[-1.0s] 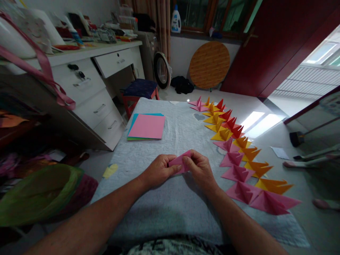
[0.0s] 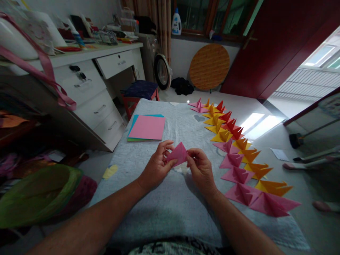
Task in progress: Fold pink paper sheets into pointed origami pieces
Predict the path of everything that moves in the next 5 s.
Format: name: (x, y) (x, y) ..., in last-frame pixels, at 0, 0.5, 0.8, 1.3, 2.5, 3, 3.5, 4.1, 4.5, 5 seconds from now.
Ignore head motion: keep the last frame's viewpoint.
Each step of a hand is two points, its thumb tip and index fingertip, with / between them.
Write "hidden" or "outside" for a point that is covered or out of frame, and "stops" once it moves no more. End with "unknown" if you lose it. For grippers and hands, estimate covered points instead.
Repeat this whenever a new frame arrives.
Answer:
pink folded origami piece: (178, 154) (178, 153) (178, 154) (177, 150) (177, 156) (178, 156) (177, 156) (176, 159) stops
left hand: (176, 161)/(174, 144) (177, 160)/(177, 152) (179, 161)/(179, 155) (175, 158)/(178, 159) (177, 162)/(181, 156) (178, 162)/(177, 164) (179, 162)/(178, 165) (179, 166)/(178, 167) (180, 166)/(180, 167) (177, 163)/(175, 166)
right hand: (187, 157)/(186, 155) (187, 158)/(186, 155) (186, 159)/(185, 155) (190, 157)/(191, 154) (188, 158)/(185, 158) (187, 159)/(185, 161) (187, 161)/(185, 162) (185, 161)/(184, 163) (186, 163)/(180, 162) (186, 167)/(178, 162)

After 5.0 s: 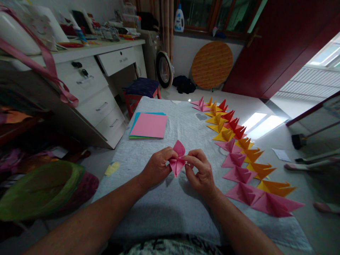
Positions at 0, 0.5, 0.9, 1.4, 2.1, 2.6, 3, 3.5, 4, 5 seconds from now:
pink folded origami piece: (177, 159) (177, 159) (179, 157) (179, 153) (181, 157) (181, 157) (183, 163) (177, 156) (173, 168) (174, 168)
left hand: (179, 161)/(177, 164) (179, 162)/(176, 161) (179, 162)/(180, 163) (180, 161)/(180, 164) (181, 162)/(182, 167) (183, 167)/(181, 172) (184, 171)/(179, 176) (182, 162)/(178, 145) (181, 158)/(176, 162) (180, 154)/(175, 161)
right hand: (188, 166)/(180, 160) (186, 168)/(179, 160) (186, 166)/(180, 163) (186, 162)/(182, 162) (185, 165)/(182, 166) (185, 160)/(185, 163) (192, 152)/(192, 156) (180, 163)/(182, 166) (176, 166)/(180, 173) (177, 165)/(183, 173)

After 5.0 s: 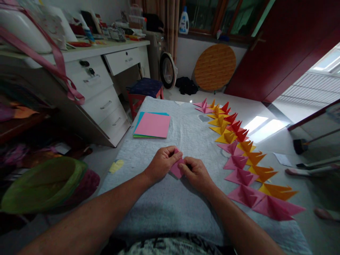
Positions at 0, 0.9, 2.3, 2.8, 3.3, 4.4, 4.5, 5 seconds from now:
pink folded origami piece: (177, 168) (180, 155) (187, 161) (185, 156) (182, 160) (180, 159) stops
left hand: (184, 154)/(178, 161) (184, 153)/(181, 159) (178, 175)/(190, 154) (184, 157)/(187, 151) (180, 162)/(184, 163) (178, 152)/(181, 153) (177, 150)/(181, 152) (177, 153)/(180, 151)
right hand: (180, 165)/(186, 173) (185, 159)/(186, 166) (192, 152)/(192, 149) (193, 152)/(191, 147) (191, 160)/(184, 156) (188, 157)/(188, 158) (188, 157)/(188, 158) (188, 157)/(184, 157)

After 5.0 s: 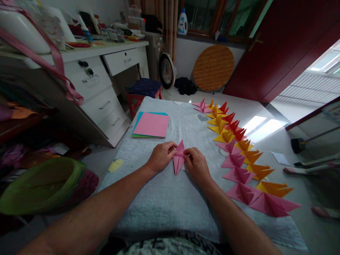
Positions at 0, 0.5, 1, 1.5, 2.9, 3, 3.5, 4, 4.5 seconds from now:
left hand: (176, 152)/(178, 150) (175, 150)/(178, 148) (172, 163)/(177, 159) (169, 164)/(174, 159) (176, 155)/(177, 144) (177, 159)/(178, 145) (173, 159)/(181, 157) (176, 155)/(179, 157) (175, 154)/(177, 153)
right hand: (186, 156)/(183, 156) (184, 160)/(177, 158) (183, 164)/(176, 160) (188, 165)/(183, 163) (184, 165)/(179, 152) (185, 164)/(179, 155) (185, 165)/(178, 159) (186, 157)/(183, 157) (185, 157)/(182, 159)

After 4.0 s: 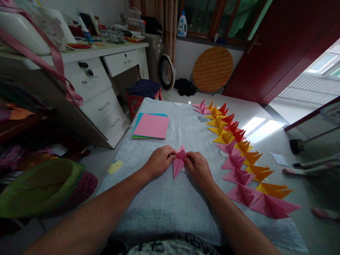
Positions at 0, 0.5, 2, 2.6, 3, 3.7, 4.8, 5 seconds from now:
pink folded origami piece: (179, 160) (180, 160) (180, 160) (180, 157) (183, 156) (187, 158) stops
left hand: (176, 156)/(179, 159) (175, 155)/(177, 154) (170, 167)/(172, 167) (182, 159)/(177, 152) (187, 163)/(184, 156) (189, 164)/(194, 160) (189, 166)/(189, 160) (186, 162)/(188, 161)
right hand: (186, 159)/(183, 158) (185, 158)/(182, 161) (190, 166)/(185, 168) (187, 160)/(184, 161) (186, 161)/(186, 163) (187, 161)/(187, 164) (188, 161)/(186, 166) (189, 162)/(188, 167)

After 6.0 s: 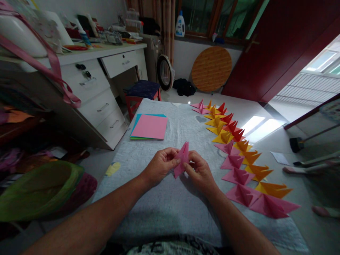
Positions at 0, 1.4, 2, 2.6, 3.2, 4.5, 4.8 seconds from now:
pink folded origami piece: (182, 159) (182, 158) (182, 160) (181, 166) (181, 168) (180, 156) (180, 156)
left hand: (184, 160)/(179, 161) (184, 165)/(178, 165) (185, 167)/(184, 161) (188, 170)/(188, 167) (189, 170)/(182, 171) (184, 158)/(181, 158) (184, 155)/(180, 162)
right hand: (183, 164)/(185, 166) (183, 164)/(185, 161) (182, 163)/(183, 162) (184, 162)/(184, 166) (185, 160)/(186, 163) (186, 157)/(182, 163) (181, 160)/(178, 169)

